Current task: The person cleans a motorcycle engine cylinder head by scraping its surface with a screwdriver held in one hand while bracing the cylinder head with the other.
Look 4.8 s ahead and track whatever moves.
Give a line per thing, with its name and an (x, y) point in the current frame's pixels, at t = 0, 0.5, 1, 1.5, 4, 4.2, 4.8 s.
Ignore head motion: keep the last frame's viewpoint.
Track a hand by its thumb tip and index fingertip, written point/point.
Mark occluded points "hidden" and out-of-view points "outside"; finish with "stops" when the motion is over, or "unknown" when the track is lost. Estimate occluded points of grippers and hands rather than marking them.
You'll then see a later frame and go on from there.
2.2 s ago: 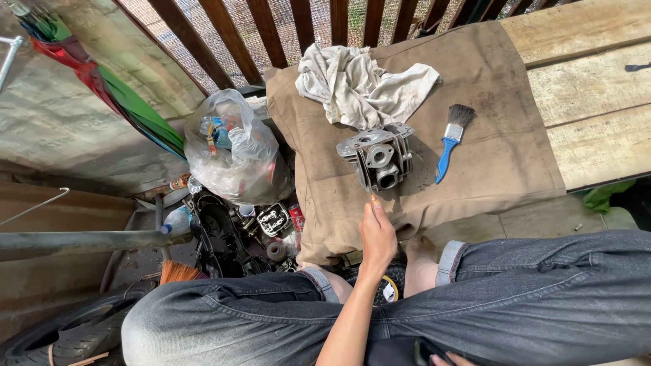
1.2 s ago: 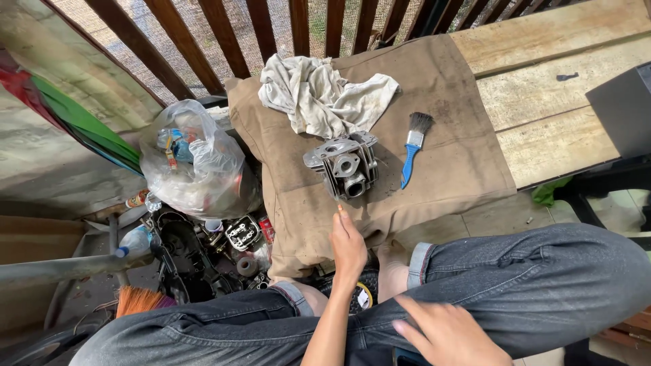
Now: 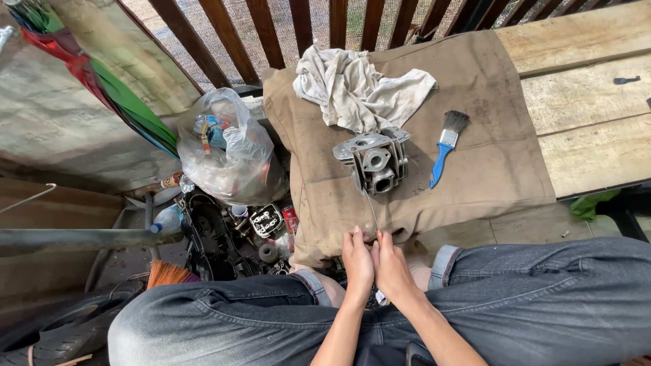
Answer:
orange-handled screwdriver-like scraping tool: (375, 224) (377, 223) (375, 219) (377, 218) (386, 282) (349, 313) (368, 255)
right hand: (374, 240)/(378, 231) (374, 240)/(376, 234) (373, 238)/(376, 230) (376, 235)/(378, 227) (391, 290)/(389, 296) (394, 283)/(392, 288) (363, 276)/(372, 274)

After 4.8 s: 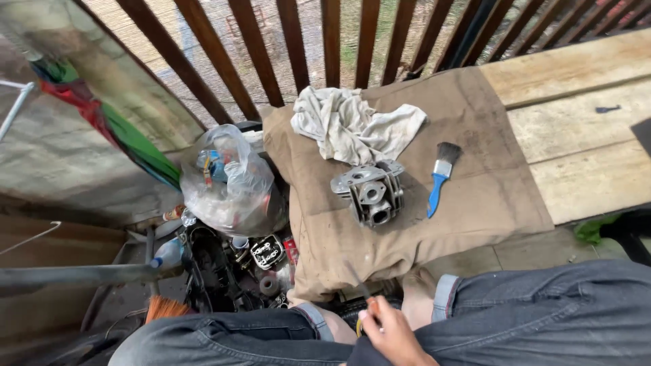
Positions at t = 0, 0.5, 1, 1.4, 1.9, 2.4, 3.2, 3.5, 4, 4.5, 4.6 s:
orange-handled screwdriver-like scraping tool: (366, 294) (369, 254) (367, 257) (367, 251) (368, 258) (370, 260) (360, 257) (363, 249) (366, 253) (362, 257) (364, 261)
right hand: (363, 317)/(372, 313) (368, 275)/(368, 269) (369, 274)/(371, 264) (368, 274)/(366, 265) (368, 279)/(366, 269) (370, 279)/(371, 265) (360, 282)/(364, 261) (361, 274)/(365, 257) (369, 283)/(370, 270) (362, 293)/(366, 277) (365, 292)/(368, 276)

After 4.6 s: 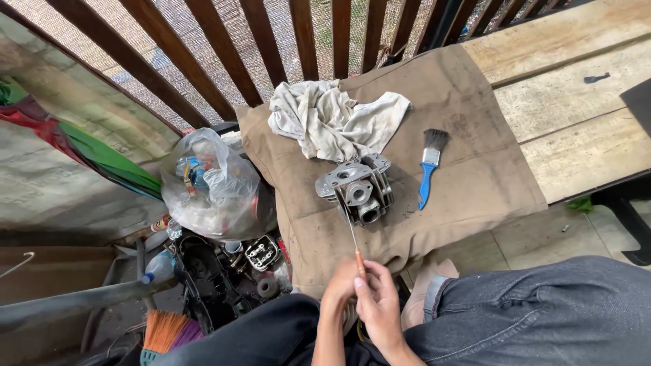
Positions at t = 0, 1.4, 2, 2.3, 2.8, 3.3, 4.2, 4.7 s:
orange-handled screwdriver-like scraping tool: (356, 248) (374, 238) (368, 239) (369, 243) (368, 247) (363, 239) (358, 236) (353, 236)
left hand: (367, 266)/(371, 271) (411, 298)/(412, 278) (384, 273)/(398, 271) (390, 273)/(376, 250) (390, 345)/(383, 338) (398, 355)/(389, 333) (323, 168)/(318, 164) (322, 173)/(324, 171)
right hand: (359, 280)/(362, 263) (384, 276)/(385, 242) (375, 273)/(375, 238) (376, 274)/(375, 242) (377, 285)/(376, 250) (367, 281)/(371, 246) (364, 275)/(367, 241) (358, 275)/(361, 239)

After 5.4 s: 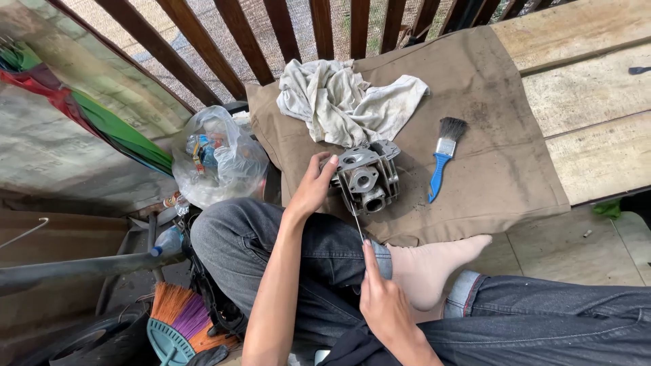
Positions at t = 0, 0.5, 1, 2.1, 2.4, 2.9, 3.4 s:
right hand: (367, 278)/(371, 241) (368, 280)/(375, 242) (361, 270)/(369, 265) (362, 261)/(370, 260) stops

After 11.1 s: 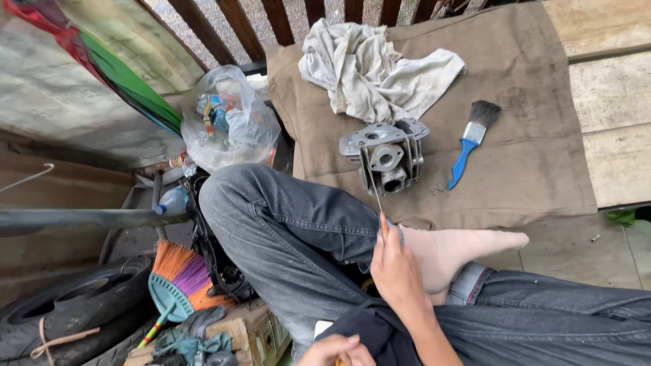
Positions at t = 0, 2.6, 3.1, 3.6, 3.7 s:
small yellow-orange pieces: (338, 362) (349, 345) hidden hidden hidden
left hand: (353, 335)/(365, 365) (336, 293)/(394, 314) unknown

